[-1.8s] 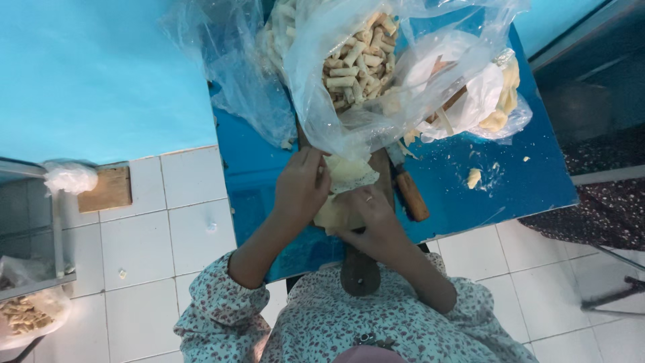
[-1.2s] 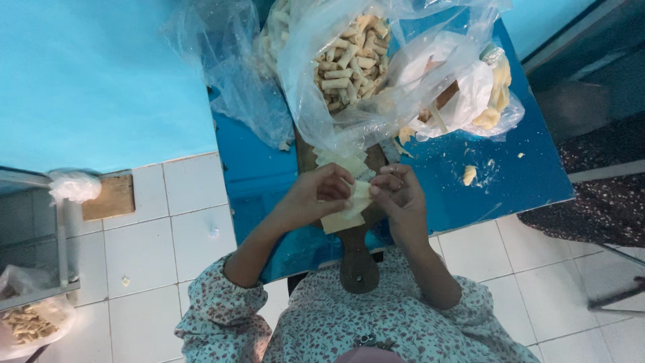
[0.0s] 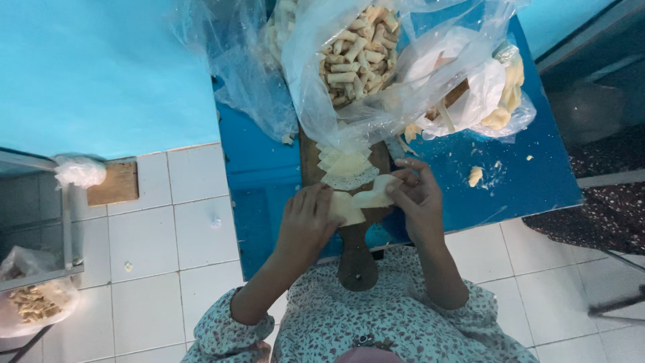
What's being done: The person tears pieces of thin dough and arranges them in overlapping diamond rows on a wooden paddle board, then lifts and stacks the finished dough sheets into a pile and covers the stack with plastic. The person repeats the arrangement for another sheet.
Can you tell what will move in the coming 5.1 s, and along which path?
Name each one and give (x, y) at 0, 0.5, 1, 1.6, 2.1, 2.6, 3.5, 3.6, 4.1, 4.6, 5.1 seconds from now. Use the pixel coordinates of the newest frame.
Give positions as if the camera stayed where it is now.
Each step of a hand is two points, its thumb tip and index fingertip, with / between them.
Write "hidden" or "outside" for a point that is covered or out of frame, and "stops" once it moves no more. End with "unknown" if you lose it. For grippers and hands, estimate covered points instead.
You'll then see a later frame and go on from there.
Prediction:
stack of thin dough wrappers: (343, 209) (305, 211) (312, 209) (312, 209) (312, 209) (312, 209) (331, 192) (327, 191) (349, 238) (320, 251) (325, 302)
thin dough wrapper: (376, 193) (371, 210) (363, 201) (380, 193) (384, 196) (378, 184) (363, 188) (356, 197) stops
thin dough wrapper: hidden hidden hidden hidden hidden hidden hidden hidden hidden (384, 256) (389, 293)
left hand: (339, 222)/(327, 194) (295, 221)/(283, 205) (356, 215)/(351, 208) (398, 210)/(394, 196) (404, 191)/(402, 183) (399, 192)/(398, 170) (350, 196)/(347, 194) (339, 199)/(334, 196) (351, 254)/(352, 251) (306, 266)/(306, 263) (394, 305)/(387, 279)
right hand: (390, 189)/(399, 163) (381, 218)/(391, 192) (385, 212)/(394, 191) (419, 201)/(431, 185) (427, 190)/(434, 163) (428, 182)/(441, 158) (396, 195)/(401, 182) (387, 204)/(392, 190) (364, 256)/(380, 232) (415, 262)/(426, 240) (401, 293)/(415, 255)

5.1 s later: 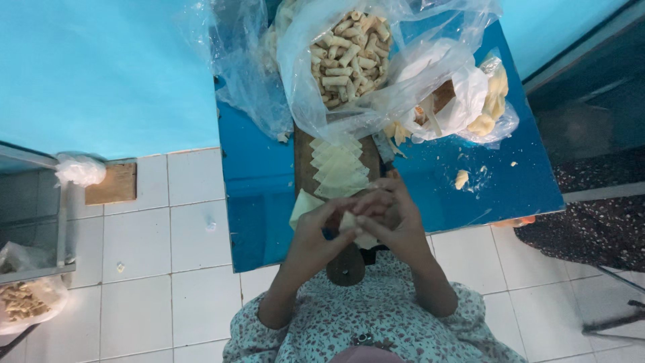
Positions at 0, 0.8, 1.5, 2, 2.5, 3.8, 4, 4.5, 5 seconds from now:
stack of thin dough wrappers: (304, 208) (304, 208) (304, 208) (304, 208) (308, 193) (288, 187) stops
thin dough wrapper: (355, 227) (342, 190) (343, 198) (342, 198) (340, 186) (340, 186) (340, 186) hidden hidden
thin dough wrapper: hidden hidden hidden hidden hidden (353, 205) (342, 201) (345, 181) (342, 188)
left hand: (356, 230)/(350, 208) (333, 196)/(331, 179) (327, 210)/(326, 200) (326, 214)/(324, 202) (295, 189)/(292, 174) (353, 215)/(352, 205) (341, 211)/(337, 204) (333, 184)/(331, 172) (333, 182)/(332, 172)
right hand: (362, 219)/(375, 183) (354, 185)/(366, 166) (352, 201)/(361, 177) (354, 198)/(362, 174) (357, 184)/(366, 161) (361, 209)/(372, 196) (361, 206)/(368, 185) (352, 190)/(357, 169) (350, 191)/(354, 179)

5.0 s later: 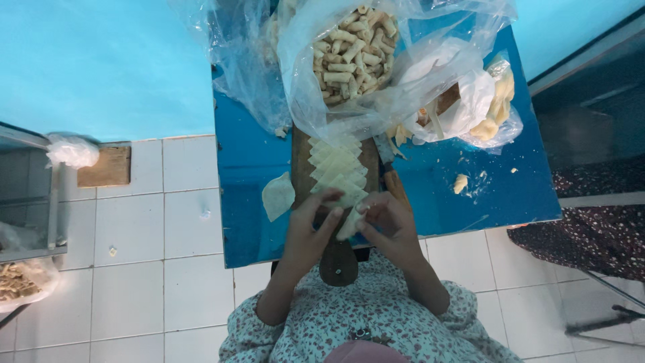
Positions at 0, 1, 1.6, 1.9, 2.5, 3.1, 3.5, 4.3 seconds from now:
stack of thin dough wrappers: (277, 196) (273, 183) (340, 228) (342, 211) (335, 215) (337, 214) (337, 215) (333, 224)
thin dough wrapper: (351, 221) (336, 205) (336, 205) hidden hidden hidden hidden hidden
left hand: (338, 212)/(336, 198) (312, 200)/(296, 187) (324, 224)/(320, 219) (333, 222)/(329, 197) (321, 212)/(319, 189) (321, 208)/(318, 193) (321, 207)/(319, 194) (360, 337)/(390, 323)
right hand: (360, 222)/(365, 207) (359, 204)/(370, 184) (346, 240)/(356, 206) (351, 217)/(358, 193) (349, 212)/(358, 189) (359, 199)/(364, 182) (363, 198)/(364, 180) (445, 182)/(446, 168)

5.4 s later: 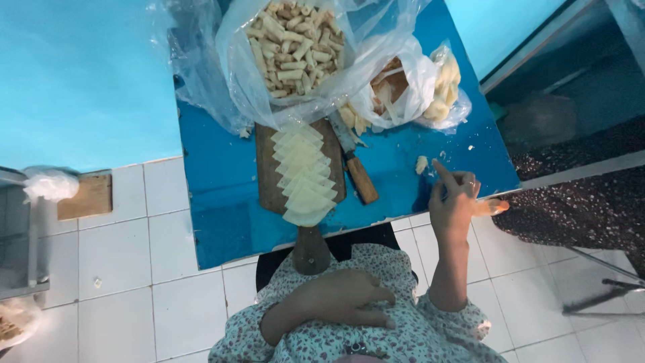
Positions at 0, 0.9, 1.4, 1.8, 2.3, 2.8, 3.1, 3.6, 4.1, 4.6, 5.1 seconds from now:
left hand: (388, 329)/(388, 307) (295, 208)/(290, 198) (282, 210)/(278, 199) (275, 206)/(273, 198) (272, 205)/(271, 198) (280, 210)/(272, 198) (280, 211)/(275, 197) (274, 212)/(269, 203) (272, 212)/(266, 205) (272, 215)/(263, 197) (273, 213)/(265, 199)
right hand: (439, 185)/(435, 164) (434, 183)/(421, 162) (437, 180)/(427, 169) (429, 181)/(419, 167) (425, 173)/(421, 169) (327, 204)/(309, 188) (309, 202)/(286, 187) (309, 193)/(289, 180) (311, 194)/(279, 190) (301, 192)/(271, 183) (304, 189)/(272, 185)

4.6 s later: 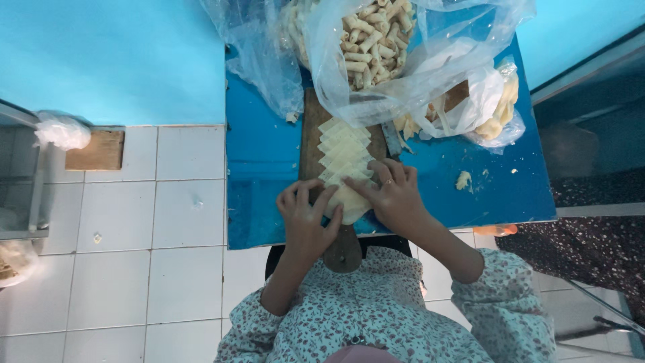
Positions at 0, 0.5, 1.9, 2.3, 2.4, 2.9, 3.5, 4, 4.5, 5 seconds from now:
left hand: (338, 207)/(334, 189) (339, 206)/(334, 191) (345, 208)/(334, 184) (352, 203)/(338, 179) (355, 202)/(340, 179) (332, 178)/(334, 159) (331, 170)/(328, 148) (330, 169)/(329, 144) (334, 172)/(330, 145) (335, 173)/(331, 148)
right hand: (368, 190)/(345, 178) (371, 188)/(344, 179) (485, 177)/(481, 149) (499, 204)/(490, 179) (495, 201)/(484, 178) (470, 176)/(457, 163) (364, 151)/(343, 129) (358, 153)/(338, 132) (373, 151)/(346, 125) (401, 141)/(388, 117)

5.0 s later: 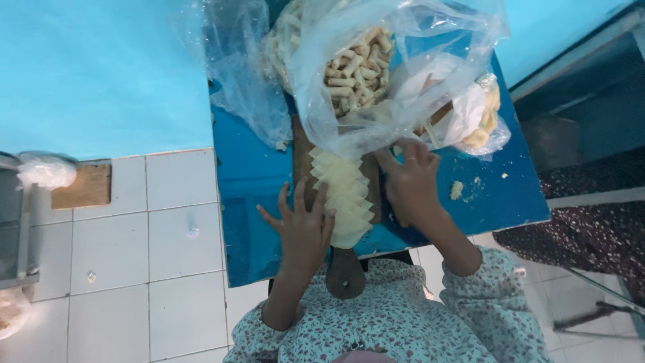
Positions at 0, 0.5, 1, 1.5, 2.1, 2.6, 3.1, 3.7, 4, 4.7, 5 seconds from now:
left hand: (331, 210)/(325, 186) (333, 213)/(326, 188) (336, 213)/(328, 187) (332, 209)/(322, 182) (336, 200)/(315, 172) (337, 201)/(317, 172) (336, 204)/(317, 177) (339, 207)/(324, 181) (337, 210)/(328, 185) (333, 214)/(322, 198) (354, 239)/(337, 231)
right hand: (392, 173)/(377, 152) (493, 217)/(474, 191) (499, 205)/(486, 187) (369, 171)/(352, 149) (363, 163)/(340, 143) (351, 154)/(330, 133) (361, 155)/(345, 137) (371, 164)/(357, 144) (379, 167)/(363, 142) (469, 131)/(481, 115) (476, 124)/(483, 100)

